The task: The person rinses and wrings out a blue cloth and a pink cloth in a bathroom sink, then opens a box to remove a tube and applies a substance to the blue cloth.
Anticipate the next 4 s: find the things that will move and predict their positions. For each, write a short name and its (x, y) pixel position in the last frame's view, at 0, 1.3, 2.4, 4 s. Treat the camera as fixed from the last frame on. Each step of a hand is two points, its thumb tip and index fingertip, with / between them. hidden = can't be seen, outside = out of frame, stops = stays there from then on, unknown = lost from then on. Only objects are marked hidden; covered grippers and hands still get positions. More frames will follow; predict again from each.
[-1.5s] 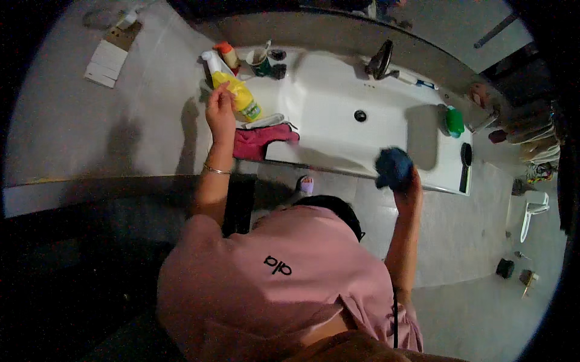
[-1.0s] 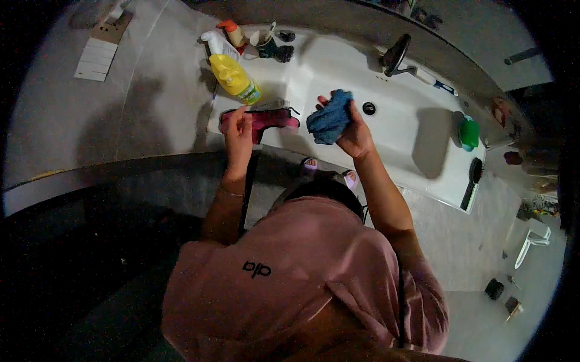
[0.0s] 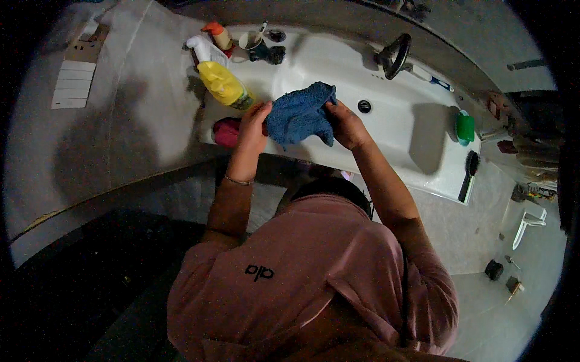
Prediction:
blue cloth: (301, 115) (200, 141) (199, 136) (368, 111)
left hand: (267, 102)/(272, 100) (210, 117)/(205, 104) (203, 110)/(198, 98) (368, 101)/(384, 90)
right hand: (331, 98)/(319, 95) (161, 126)/(153, 117) (158, 117)/(154, 107) (410, 85)/(387, 70)

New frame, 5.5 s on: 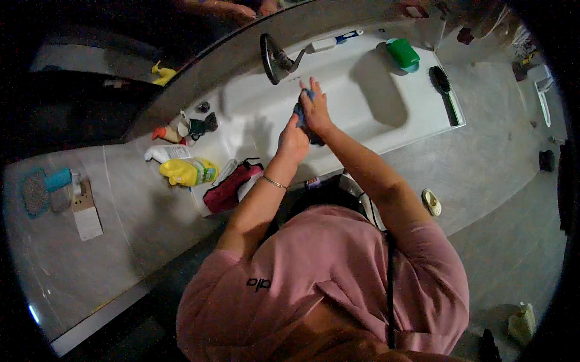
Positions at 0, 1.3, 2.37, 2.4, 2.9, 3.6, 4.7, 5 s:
blue cloth: (304, 113) (311, 124) (337, 107) (330, 121) (344, 108) (337, 113) (331, 100) (355, 96)
left hand: (295, 109)/(307, 103) (303, 126)/(315, 111) (330, 105)/(339, 100) (328, 106)/(338, 100) (316, 109)/(335, 116) (319, 104)/(337, 100) (344, 96)/(345, 91) (366, 100)/(365, 103)
right hand: (301, 94)/(302, 79) (296, 141)/(293, 123) (330, 105)/(338, 87) (324, 114)/(333, 94) (366, 83)/(344, 87) (319, 129)/(316, 119) (331, 90)/(334, 93) (351, 87)/(336, 89)

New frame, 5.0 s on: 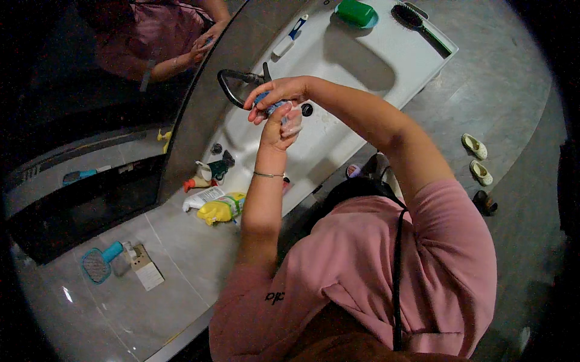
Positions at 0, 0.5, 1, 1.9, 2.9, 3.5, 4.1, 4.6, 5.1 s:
blue cloth: (272, 106) (282, 105) (275, 110) (263, 118) (282, 124) (284, 121) (282, 144) (289, 133) (289, 132)
left hand: (286, 102)/(291, 103) (295, 102)/(293, 106) (274, 93)/(278, 82) (250, 124)/(242, 117) (257, 134)/(259, 121) (259, 112)/(269, 108) (243, 120)/(253, 113) (269, 107)/(278, 105) (278, 112)/(285, 111)
right hand: (257, 104)/(251, 111) (248, 93)/(247, 100) (242, 85)/(254, 95) (279, 108)/(276, 105) (284, 89)/(276, 101) (262, 96)/(261, 108) (233, 126)/(246, 122) (254, 108)/(266, 107) (254, 109)/(265, 108)

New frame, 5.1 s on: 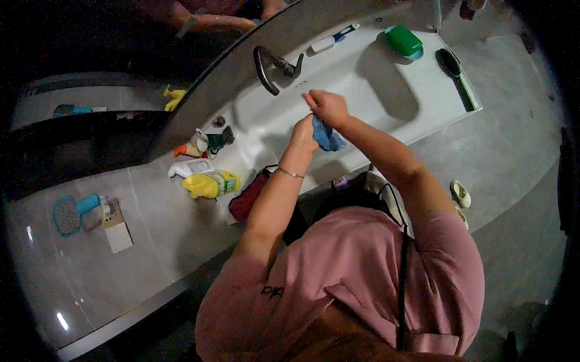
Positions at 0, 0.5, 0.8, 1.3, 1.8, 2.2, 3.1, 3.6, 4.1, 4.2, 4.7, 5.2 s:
blue cloth: (326, 135) (331, 123) (318, 119) (287, 131) (271, 138) (275, 120) (282, 96) (288, 94) (288, 89) (290, 91) (296, 94) (297, 98)
left hand: (320, 112)/(326, 114) (308, 103)/(324, 106) (292, 107)/(303, 109) (245, 122)/(255, 119) (251, 135)/(270, 130) (256, 114)/(272, 108) (266, 94)/(276, 88) (277, 91)/(286, 90) (279, 87)/(287, 84) (284, 87)/(291, 85) (298, 90)/(302, 92) (305, 97)/(304, 101)
right hand: (305, 101)/(314, 104) (328, 76)/(326, 96) (325, 80)/(317, 102) (312, 119)/(310, 125) (258, 130)/(256, 126) (270, 68)/(267, 60) (283, 92)/(286, 95) (275, 104)/(278, 102) (283, 85)/(282, 83) (285, 79)/(285, 81) (282, 87)/(276, 87) (280, 88)/(273, 87)

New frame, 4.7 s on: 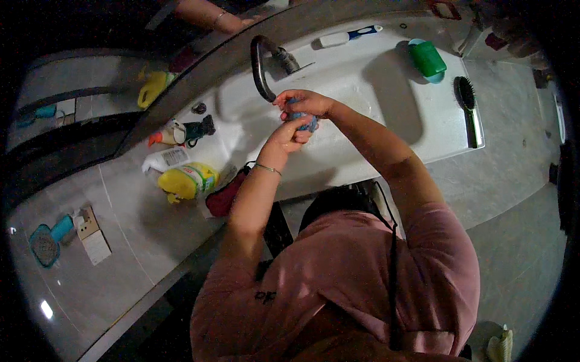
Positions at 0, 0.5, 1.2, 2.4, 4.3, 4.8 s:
blue cloth: (302, 118) (301, 118) (289, 115) (305, 116) (308, 116) (304, 103)
left hand: (306, 112)/(309, 113) (311, 117)/(309, 122) (284, 112)/(282, 110) (280, 105)/(282, 99) (303, 98)/(309, 97) (282, 100)/(293, 95)
right hand: (285, 107)/(277, 104) (281, 102)/(272, 99) (296, 106)/(295, 101) (329, 103)/(314, 93) (297, 86)/(302, 92) (321, 76)/(310, 86)

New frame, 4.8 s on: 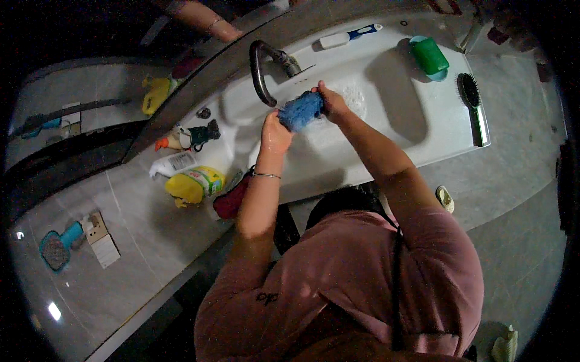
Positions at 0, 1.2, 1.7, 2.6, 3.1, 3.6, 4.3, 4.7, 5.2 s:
blue cloth: (301, 110) (300, 109) (293, 108) (287, 113) (288, 113) (289, 113) (274, 110) (272, 110) (291, 108)
left hand: (279, 108)/(289, 102) (284, 93)/(294, 88) (267, 104)/(284, 100) (295, 94)/(306, 93) (278, 106)/(287, 106) (257, 111)/(267, 106) (252, 104)/(243, 98) (242, 102)/(238, 101) (287, 106)/(304, 102)
right hand: (317, 82)/(306, 92) (313, 113)/(302, 112) (295, 108)/(296, 101) (285, 102)/(290, 105) (277, 98)/(284, 102) (303, 98)/(291, 100) (302, 92)/(291, 90) (293, 96)/(282, 93) (293, 92)/(283, 86)

